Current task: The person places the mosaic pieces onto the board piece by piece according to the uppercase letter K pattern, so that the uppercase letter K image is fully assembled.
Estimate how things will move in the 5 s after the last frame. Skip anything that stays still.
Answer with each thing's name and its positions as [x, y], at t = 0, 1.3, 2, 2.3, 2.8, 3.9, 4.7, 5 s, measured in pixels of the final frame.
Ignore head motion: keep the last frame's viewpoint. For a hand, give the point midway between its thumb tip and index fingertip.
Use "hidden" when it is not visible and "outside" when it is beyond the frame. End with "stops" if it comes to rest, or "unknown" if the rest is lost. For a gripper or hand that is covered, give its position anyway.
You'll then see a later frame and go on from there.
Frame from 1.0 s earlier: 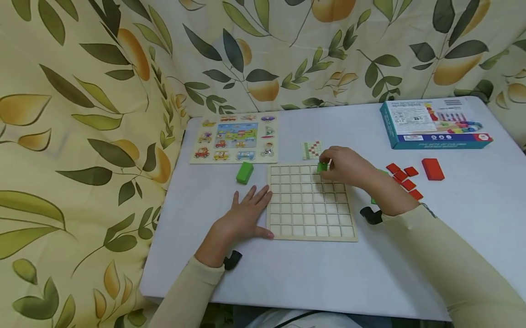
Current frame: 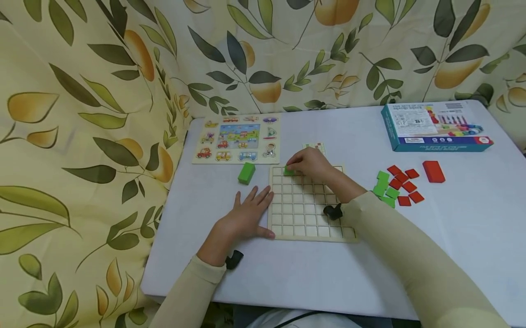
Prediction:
green square mosaic tile: [383, 176] [383, 176] [384, 179] [384, 179] [368, 171] [285, 182] stops
right hand: [296, 167] [330, 161] [393, 180] [391, 181] [380, 171] [295, 180] [295, 181] [308, 176]

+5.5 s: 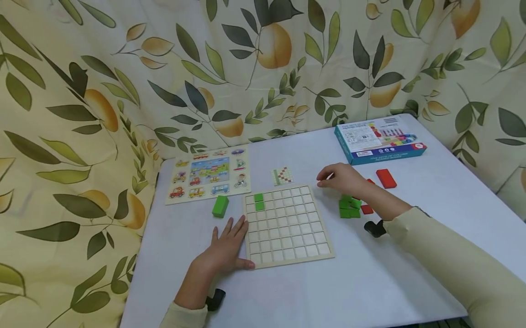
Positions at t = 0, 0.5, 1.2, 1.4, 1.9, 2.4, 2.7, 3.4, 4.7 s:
green square mosaic tile: [346, 198] [346, 198] [346, 196] [345, 195] [318, 190] [278, 200] [264, 208] [259, 214] [260, 214]
right hand: [326, 182] [350, 190] [352, 197] [350, 195] [328, 189] [289, 199] [275, 207] [269, 213] [330, 194]

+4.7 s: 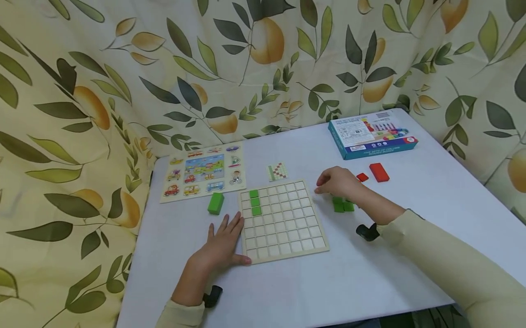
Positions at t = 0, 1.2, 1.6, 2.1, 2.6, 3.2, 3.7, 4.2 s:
green square mosaic tile: [337, 200] [336, 198] [327, 196] [306, 195] [285, 202] [263, 212] [257, 219] [256, 220]
right hand: [325, 189] [343, 199] [334, 195] [314, 193] [295, 200] [275, 209] [268, 216] [268, 218]

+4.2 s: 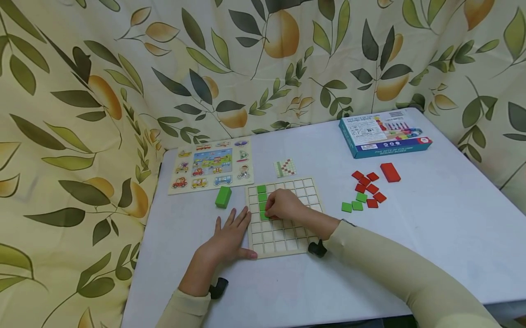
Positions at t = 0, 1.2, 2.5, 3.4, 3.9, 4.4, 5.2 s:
green square mosaic tile: [347, 207] [347, 207] [345, 207] [339, 204] [323, 197] [300, 200] [269, 222]
right hand: [275, 214] [321, 194] [350, 207] [347, 203] [332, 195] [311, 198] [280, 219]

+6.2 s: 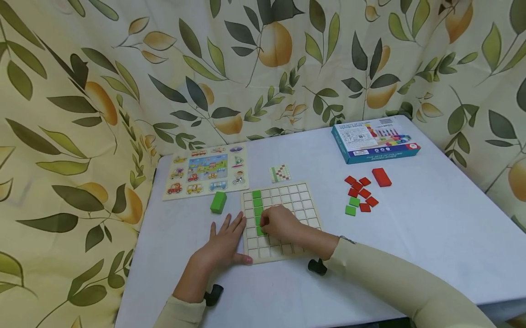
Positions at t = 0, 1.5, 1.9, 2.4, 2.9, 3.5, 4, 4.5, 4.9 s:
green square mosaic tile: [350, 210] [350, 209] [350, 210] [348, 211] [331, 207] [302, 211] [284, 219] [273, 222] [265, 229]
right hand: [271, 229] [357, 210] [356, 212] [354, 211] [340, 205] [311, 209] [293, 216] [284, 220] [277, 226]

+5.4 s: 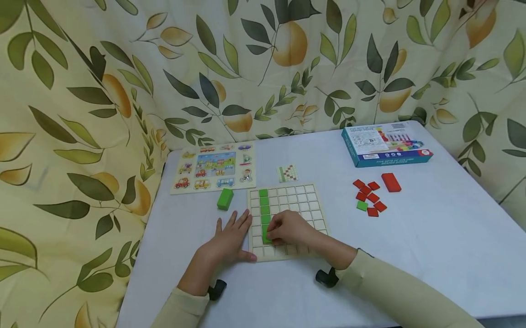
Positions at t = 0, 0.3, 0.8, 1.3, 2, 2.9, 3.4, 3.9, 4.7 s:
right hand: [277, 235] [276, 238] [278, 240] [279, 240] [321, 205] [367, 199] [370, 203] [368, 207] [364, 206]

